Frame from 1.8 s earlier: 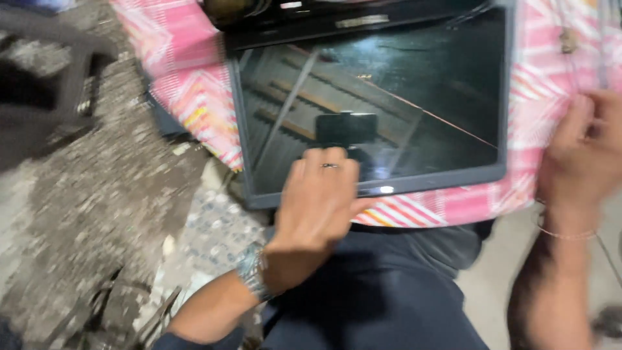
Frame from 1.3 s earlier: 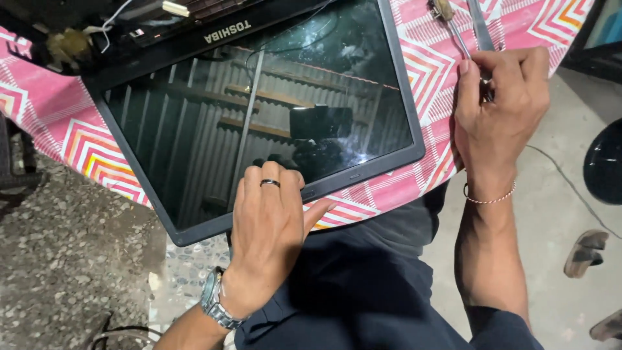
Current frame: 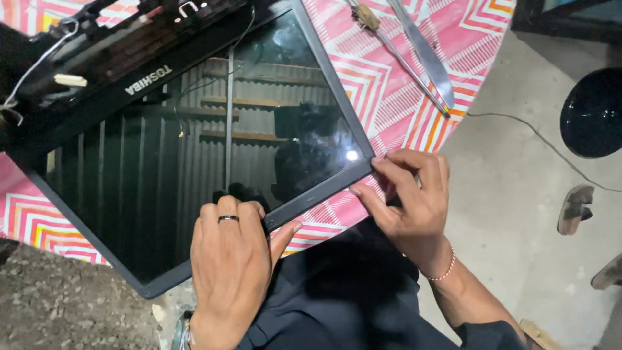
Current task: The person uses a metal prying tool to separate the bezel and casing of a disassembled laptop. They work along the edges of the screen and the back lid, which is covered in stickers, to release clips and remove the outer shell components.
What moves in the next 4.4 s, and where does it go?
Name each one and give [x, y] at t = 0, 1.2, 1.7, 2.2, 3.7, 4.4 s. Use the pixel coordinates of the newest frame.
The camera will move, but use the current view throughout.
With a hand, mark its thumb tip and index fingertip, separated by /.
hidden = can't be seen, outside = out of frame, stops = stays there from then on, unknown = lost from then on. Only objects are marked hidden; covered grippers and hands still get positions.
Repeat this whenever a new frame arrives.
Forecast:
black Toshiba laptop with stickered lid: [170, 102] [221, 85] [179, 70] [181, 73] [309, 84] [316, 75]
metal butter knife: [408, 27] [408, 27] [407, 16] [452, 1] [446, 202] [448, 196]
left hand: [299, 219]/[255, 218] [337, 202]/[293, 191] [331, 207]/[287, 201] [341, 208]/[299, 189] [371, 205]/[356, 153] [376, 202]/[354, 152]
right hand: [348, 189]/[373, 166] [377, 182]/[357, 161] [431, 60]/[450, 44] [483, 22]/[499, 29] [429, 193]/[431, 196] [424, 188]/[428, 187]

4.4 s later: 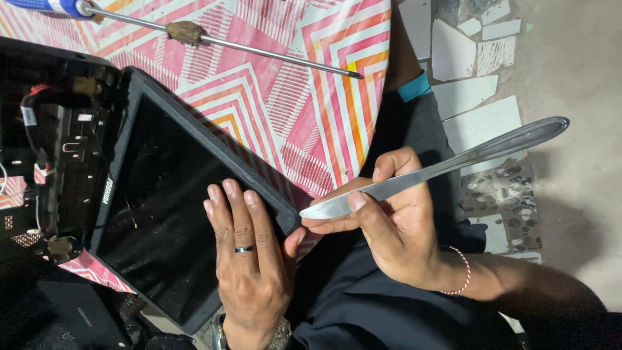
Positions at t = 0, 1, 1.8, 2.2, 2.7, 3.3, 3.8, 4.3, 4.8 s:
black Toshiba laptop with stickered lid: [115, 185] [110, 179] [114, 186] [106, 194] [96, 202] [67, 236] outside outside outside
metal butter knife: [435, 170] [423, 176] [434, 162] [440, 212] [441, 169] [400, 178] [379, 180] [447, 124] [436, 101]
left hand: [306, 235]/[251, 196] [290, 240]/[238, 202] [288, 237]/[239, 203] [286, 233]/[240, 202] [286, 230]/[243, 202] [182, 286]/[172, 260] outside outside outside
right hand: [355, 198]/[376, 185] [343, 202]/[365, 193] [339, 201]/[359, 184] [329, 220]/[358, 211] [323, 209]/[344, 194] [343, 191]/[357, 176] [318, 205]/[329, 176] [330, 163]/[348, 138] [332, 144]/[345, 123]

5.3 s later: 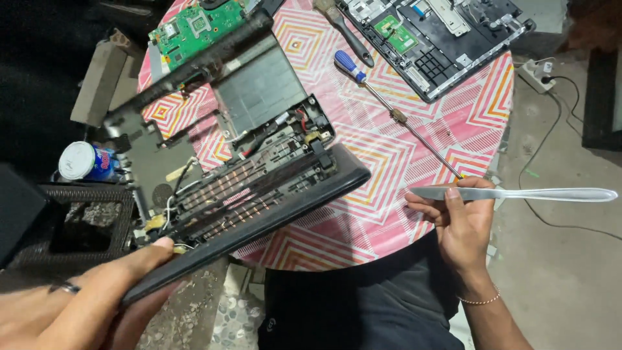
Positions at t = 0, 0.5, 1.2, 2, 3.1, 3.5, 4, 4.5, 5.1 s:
black Toshiba laptop with stickered lid: [231, 175] [259, 160] [243, 163] [248, 130] [271, 131] [282, 132] [293, 127] [287, 129] [289, 135]
metal butter knife: [513, 193] [514, 197] [459, 189] [388, 162] [440, 139] [449, 142] [435, 138] [439, 148] [451, 156]
left hand: [171, 273]/[165, 237] [188, 194]/[195, 160] [248, 152]/[186, 150] [247, 82]/[223, 91] unknown
right hand: [453, 187]/[461, 185] [450, 190]/[458, 187] [428, 194]/[432, 190] [400, 191]/[400, 171] [425, 139]/[431, 145] [412, 138]/[426, 143] [408, 135]/[415, 136] [399, 146]/[404, 148] [404, 151]/[406, 150]

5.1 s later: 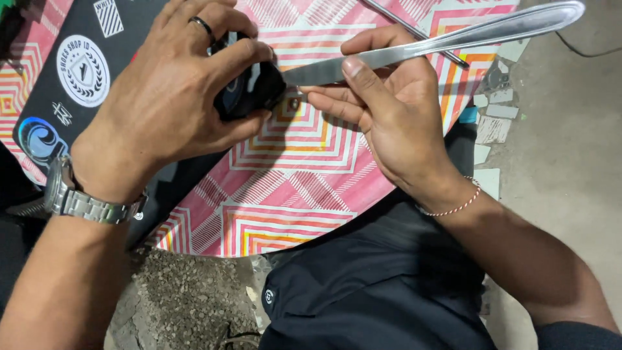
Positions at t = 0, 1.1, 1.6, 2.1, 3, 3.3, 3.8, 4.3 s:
black Toshiba laptop with stickered lid: [131, 107] [179, 104] [186, 91] [189, 86] [202, 133] [198, 143] stops
metal butter knife: [432, 45] [433, 138] [421, 124] [408, 111] [391, 234] [394, 246] [391, 222] [387, 222]
left hand: [268, 114]/[267, 55] [183, 15]/outside [221, 11]/outside [226, 14]/outside [267, 64]/[219, 57] [260, 64]/[218, 60] [252, 63]/[217, 59] [249, 65]/[215, 60]
right hand: [344, 62]/[350, 56] [364, 142]/[347, 142] [353, 132]/[337, 137] [347, 127]/[331, 134] [344, 235]/[329, 223] [343, 240]/[332, 226] [347, 228]/[328, 220] [347, 226]/[326, 222]

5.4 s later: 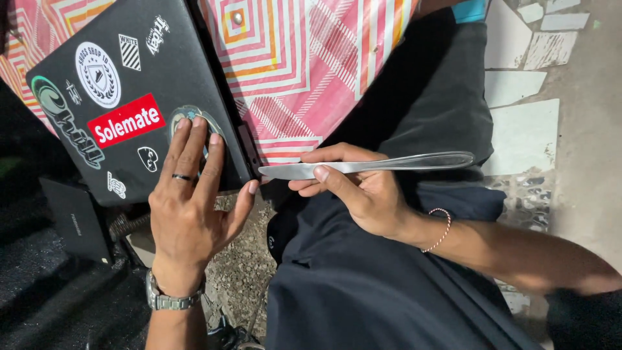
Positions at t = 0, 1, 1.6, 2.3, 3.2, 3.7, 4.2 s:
black Toshiba laptop with stickered lid: [136, 102] [138, 100] [139, 99] [138, 99] [137, 99] [137, 95] [116, 95]
metal butter knife: [367, 165] [348, 161] [347, 156] [362, 158] [354, 157] [355, 176] [359, 143]
left hand: [255, 179]/[221, 136] [250, 189]/[219, 145] [256, 190]/[220, 143] [253, 191]/[218, 145] [262, 187]/[218, 143] [258, 183]/[219, 142] [226, 191]/[191, 143]
right hand: [316, 170]/[302, 161] [310, 172]/[289, 162] [311, 163]/[291, 160] [316, 161]/[297, 154] [309, 160]/[289, 153] [300, 175]/[282, 162] [289, 144]/[268, 140]

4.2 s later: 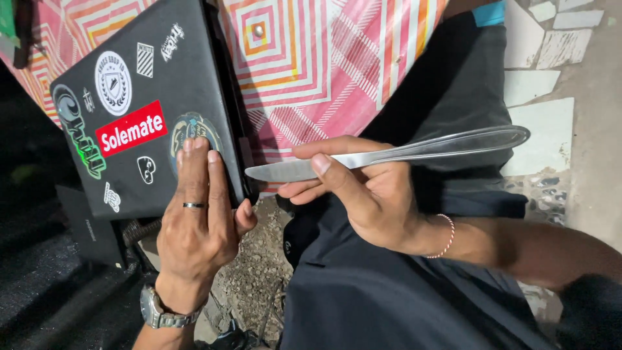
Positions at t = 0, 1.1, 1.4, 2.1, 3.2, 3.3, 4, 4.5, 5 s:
black Toshiba laptop with stickered lid: [146, 112] [78, 138] [99, 128] [178, 87] [176, 85] [174, 85] stops
metal butter knife: [387, 156] outside outside [417, 116] [426, 93] [427, 91] [444, 116] [452, 85] [414, 127]
left hand: [250, 204]/[216, 156] [192, 139]/[145, 103] [203, 25]/outside [308, 106]/[287, 78] [307, 106]/[284, 83] [307, 105]/[285, 83] [304, 112]/[284, 88] [302, 104]/[284, 89] [284, 95]/[293, 86]
right hand: [317, 158]/[294, 153] outside outside [377, 112]/[353, 106] [373, 94]/[346, 98] [370, 94]/[342, 101] [364, 126]/[335, 95] [364, 108]/[335, 85] [369, 124]/[343, 104]

